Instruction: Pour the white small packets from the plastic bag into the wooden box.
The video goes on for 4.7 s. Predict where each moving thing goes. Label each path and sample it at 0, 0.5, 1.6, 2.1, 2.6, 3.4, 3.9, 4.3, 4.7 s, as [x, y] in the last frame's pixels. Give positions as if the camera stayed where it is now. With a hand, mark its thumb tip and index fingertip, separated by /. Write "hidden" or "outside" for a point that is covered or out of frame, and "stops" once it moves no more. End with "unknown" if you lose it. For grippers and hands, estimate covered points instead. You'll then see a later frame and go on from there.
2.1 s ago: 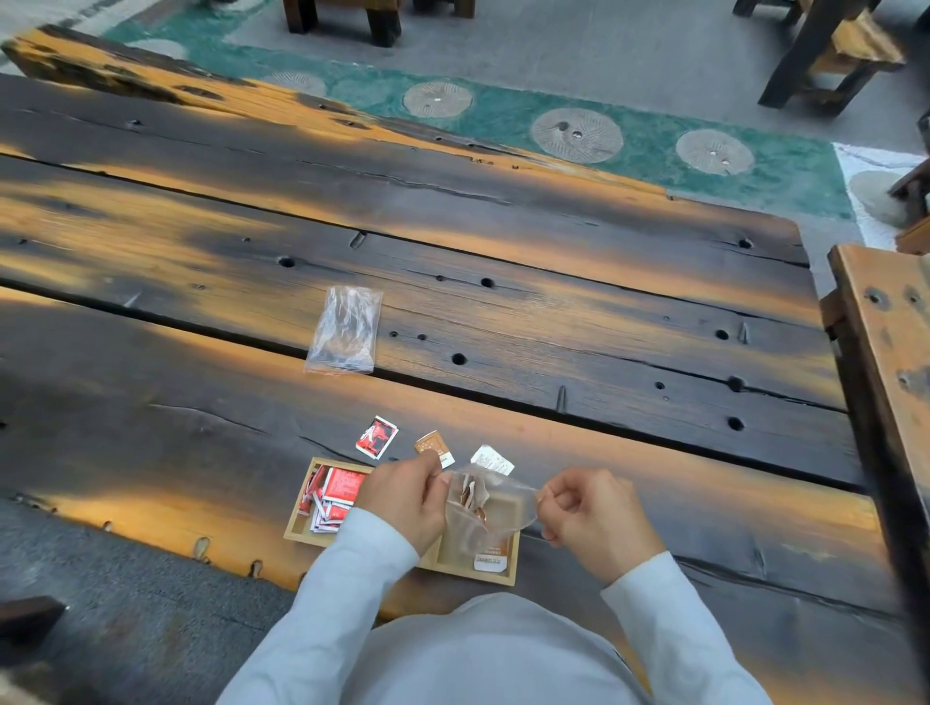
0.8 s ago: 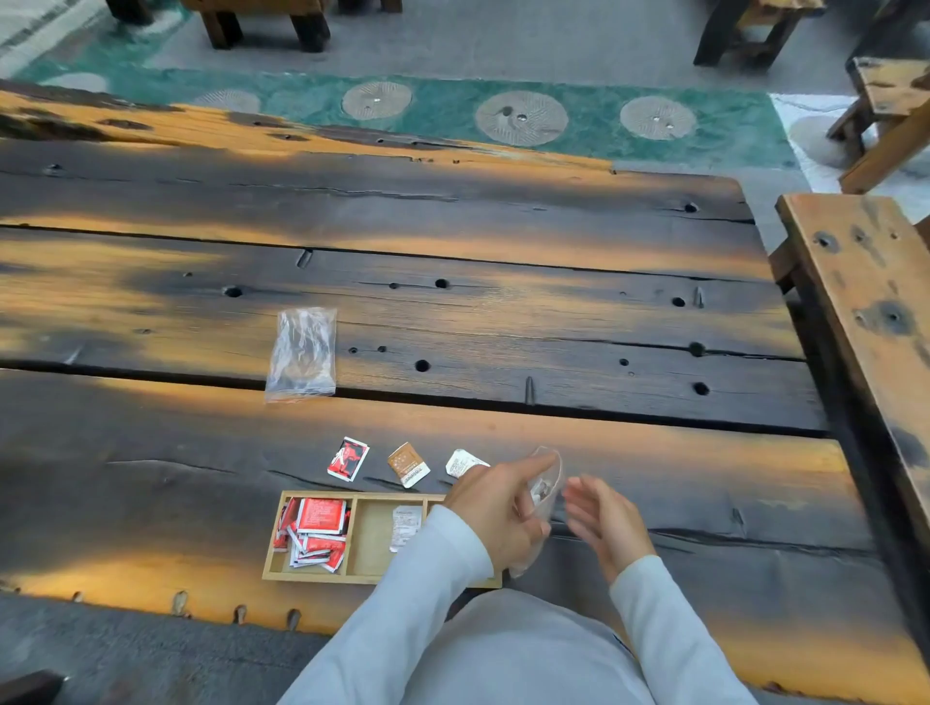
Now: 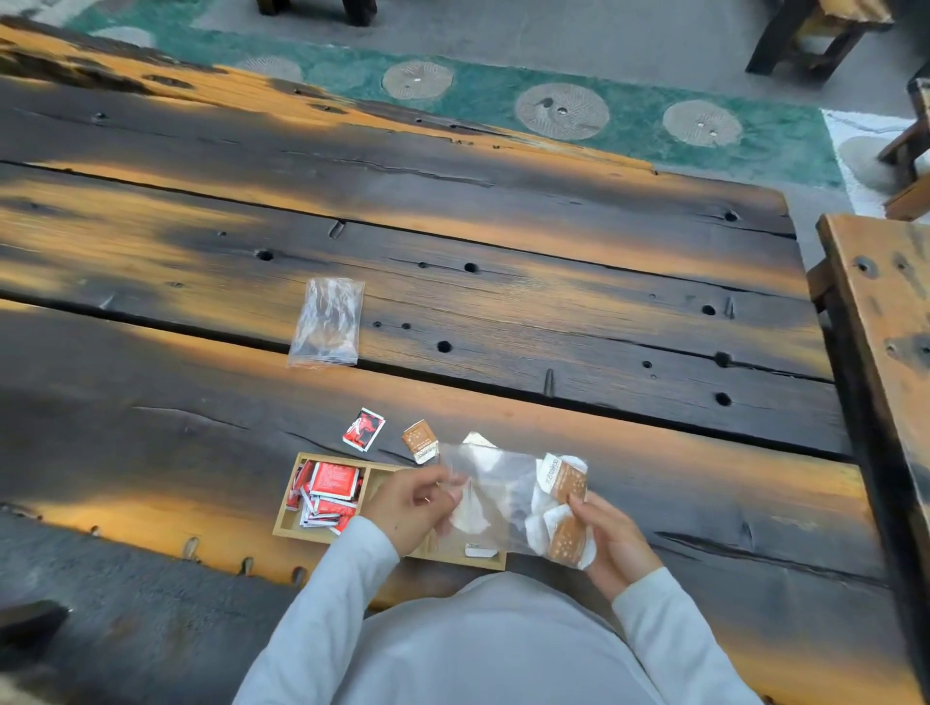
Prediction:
clear plastic bag: [514, 503] [511, 519] [516, 527] [516, 528] [525, 518] [520, 511] [523, 514] [508, 514] [512, 523]
bunch of white and brown packets: [561, 512] [547, 524] [493, 517] [491, 520] [491, 514] [484, 512] stops
left hand: [454, 494]/[466, 485] [448, 529]/[443, 528] [450, 523]/[446, 519] [450, 520]/[445, 519] [460, 526]/[453, 522] [449, 508]/[442, 506] [449, 517]/[443, 515] [446, 523]/[437, 524] [449, 528]/[443, 526]
right hand: [564, 499]/[546, 490] [566, 505]/[550, 505] [577, 507]/[561, 507] [574, 504]/[561, 507] [588, 498]/[573, 504] [592, 485]/[577, 497] [588, 490]/[578, 505] [557, 488]/[553, 493] [555, 499]/[552, 510]

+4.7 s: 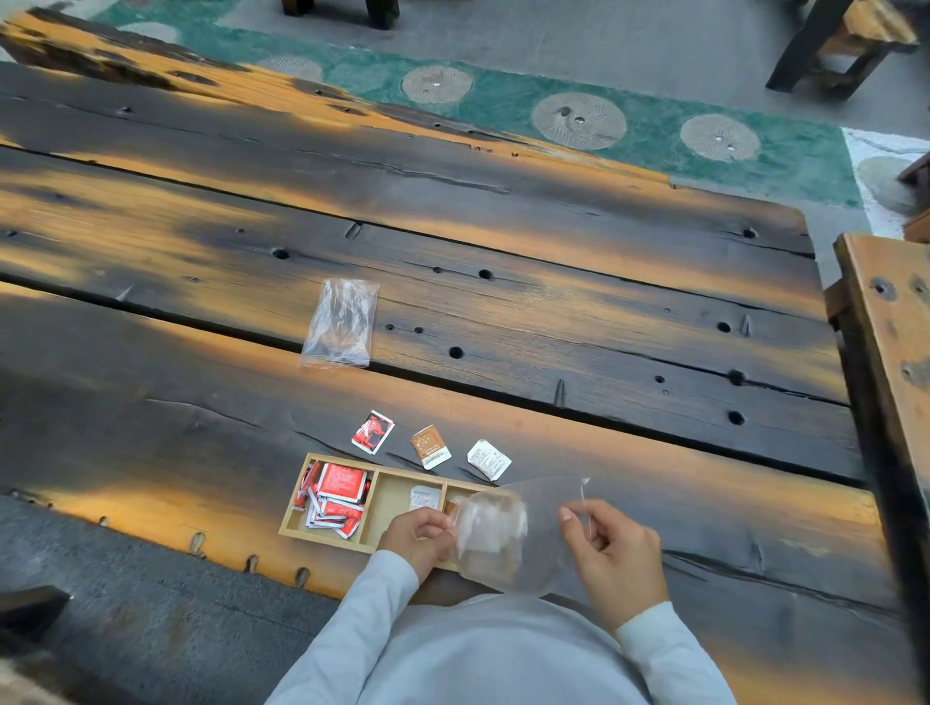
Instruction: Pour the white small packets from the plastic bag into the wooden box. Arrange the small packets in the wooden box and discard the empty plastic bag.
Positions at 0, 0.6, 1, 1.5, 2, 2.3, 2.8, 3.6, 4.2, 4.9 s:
clear plastic bag: [520, 535] [572, 533] [530, 486] [455, 363] [433, 339] stops
bunch of white and brown packets: [488, 528] [505, 525] [481, 533] [481, 533] [481, 533] [468, 532] [466, 524] [456, 519] [466, 517] [466, 517]
left hand: [457, 537]/[451, 535] [496, 521]/[494, 518] [453, 466]/[449, 465] [394, 381]/[386, 368] [425, 417]/[424, 403] [431, 497]/[438, 481] [378, 547]/[384, 533] [365, 540]/[374, 535] [352, 457]/[359, 447] [346, 434]/[358, 418]
right hand: [566, 514]/[563, 525] [622, 512]/[620, 529] [595, 482]/[589, 475] [561, 457]/[557, 445] [514, 530]/[513, 518] [467, 553]/[473, 527] [465, 526]/[480, 510] [443, 514]/[461, 504] [464, 512]/[473, 482] [389, 448]/[384, 437]

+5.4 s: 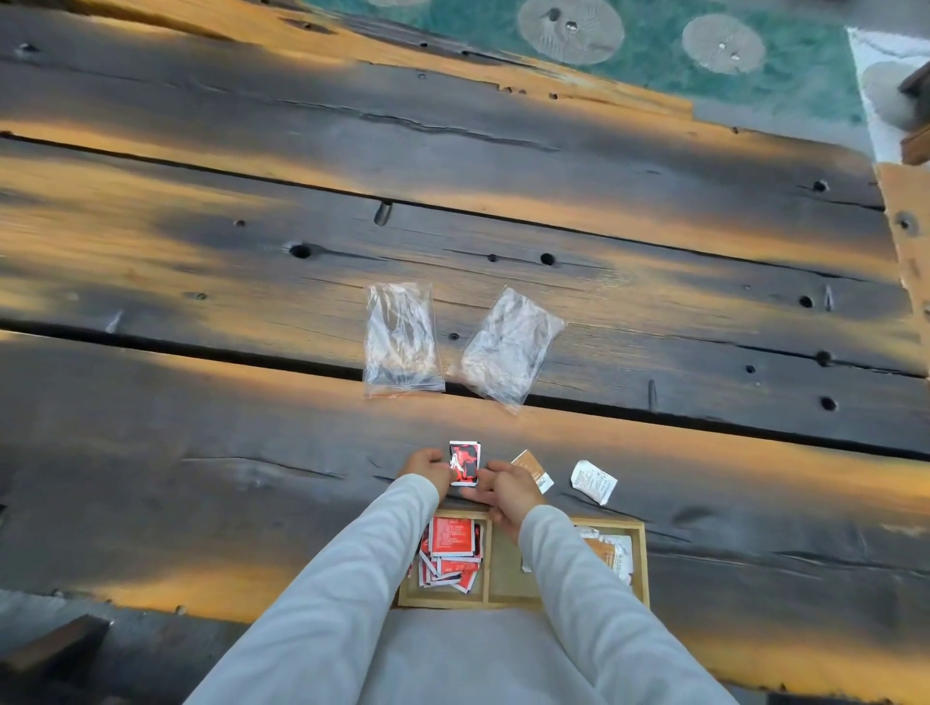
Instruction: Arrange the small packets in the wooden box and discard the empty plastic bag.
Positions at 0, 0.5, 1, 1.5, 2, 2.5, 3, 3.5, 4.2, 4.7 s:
red and black packet: [464, 462] [453, 467] [451, 510] [453, 543] [458, 540] stops
brown and white packet: [532, 471] [532, 471] [532, 471] [532, 471] [532, 471] [532, 471] [529, 475] [528, 473] [544, 473] [533, 526]
left hand: [447, 481]/[443, 467] [446, 474]/[452, 461] [441, 517]/[436, 500] [415, 560]/[424, 547] [432, 581]/[444, 561] [462, 547]/[471, 536] [510, 495]/[510, 479] [530, 490]/[520, 461] [556, 484]/[551, 480] [544, 540]/[531, 540]
right hand: [490, 497]/[481, 476] [478, 487]/[480, 458] [466, 526]/[474, 524] [462, 555]/[487, 564] [473, 563]/[469, 575] [518, 578]/[505, 578] [578, 524]/[571, 526] [558, 479]/[553, 486] [569, 472]/[563, 465] [560, 529]/[566, 526]

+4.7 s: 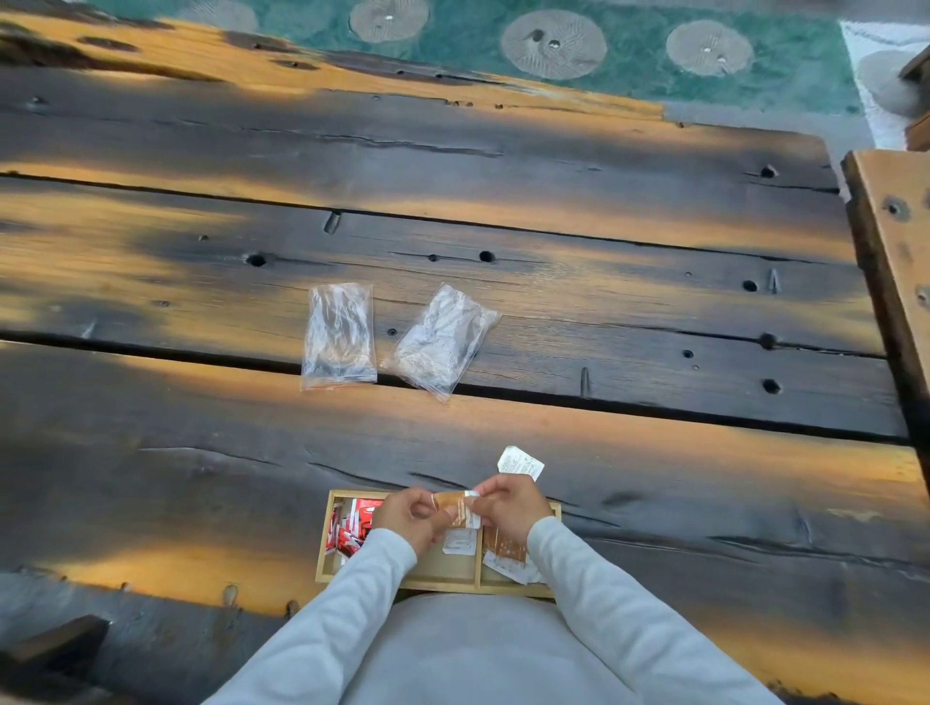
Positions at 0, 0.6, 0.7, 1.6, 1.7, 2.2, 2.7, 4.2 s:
brown and white packet: [456, 509] [448, 536] [450, 534] hidden hidden hidden hidden [453, 531]
white printed packet: [520, 464] [520, 464] [520, 464] [520, 467] [520, 467] [523, 465] [511, 510] [506, 567]
left hand: [452, 517]/[436, 517] [438, 544]/[435, 548] [438, 537]/[441, 544] [514, 475]/[502, 441] [514, 472]/[504, 441] [519, 469]/[513, 447] [502, 510]/[502, 498] [348, 420]/[343, 416]
right hand: [467, 507]/[473, 503] [462, 539]/[457, 532] [464, 532]/[459, 522] [552, 485]/[542, 481] [551, 481]/[539, 480] [528, 470]/[522, 464] [519, 526]/[525, 521] [435, 393]/[446, 406]

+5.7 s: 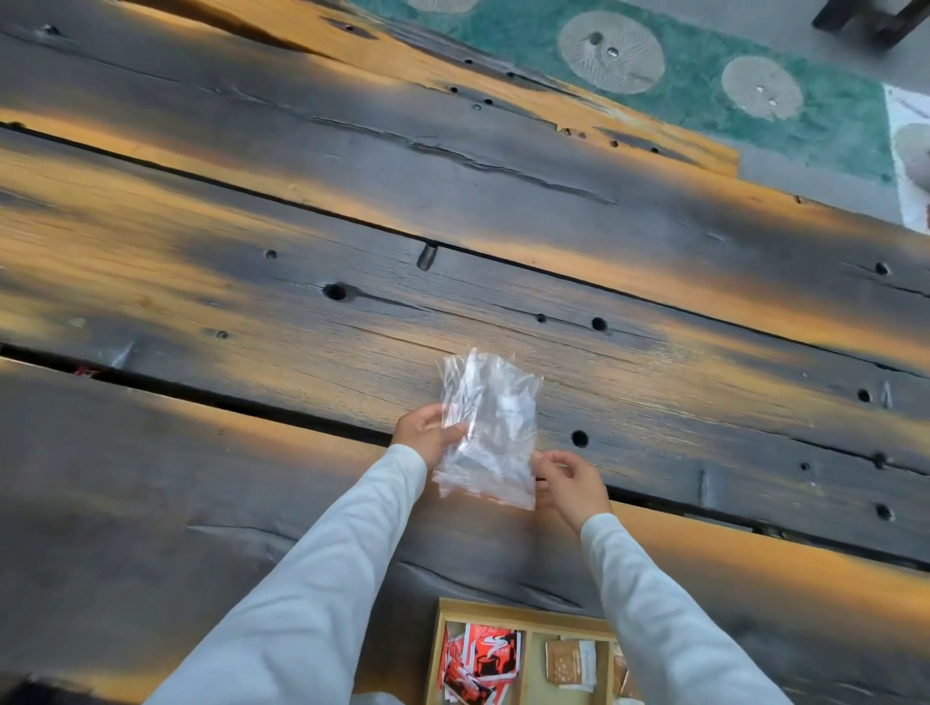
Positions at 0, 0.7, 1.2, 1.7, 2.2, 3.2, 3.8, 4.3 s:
clear plastic bag: [496, 436] [526, 526] [559, 622] [630, 675] outside outside outside outside
clear plastic bag: [480, 424] [512, 531] [553, 630] [630, 685] outside outside outside outside
left hand: [469, 430]/[458, 413] [495, 538]/[503, 517] [508, 581]/[535, 610] outside outside outside outside outside
right hand: [529, 455]/[533, 463] [560, 574]/[556, 545] [636, 669]/[620, 682] outside outside outside outside outside

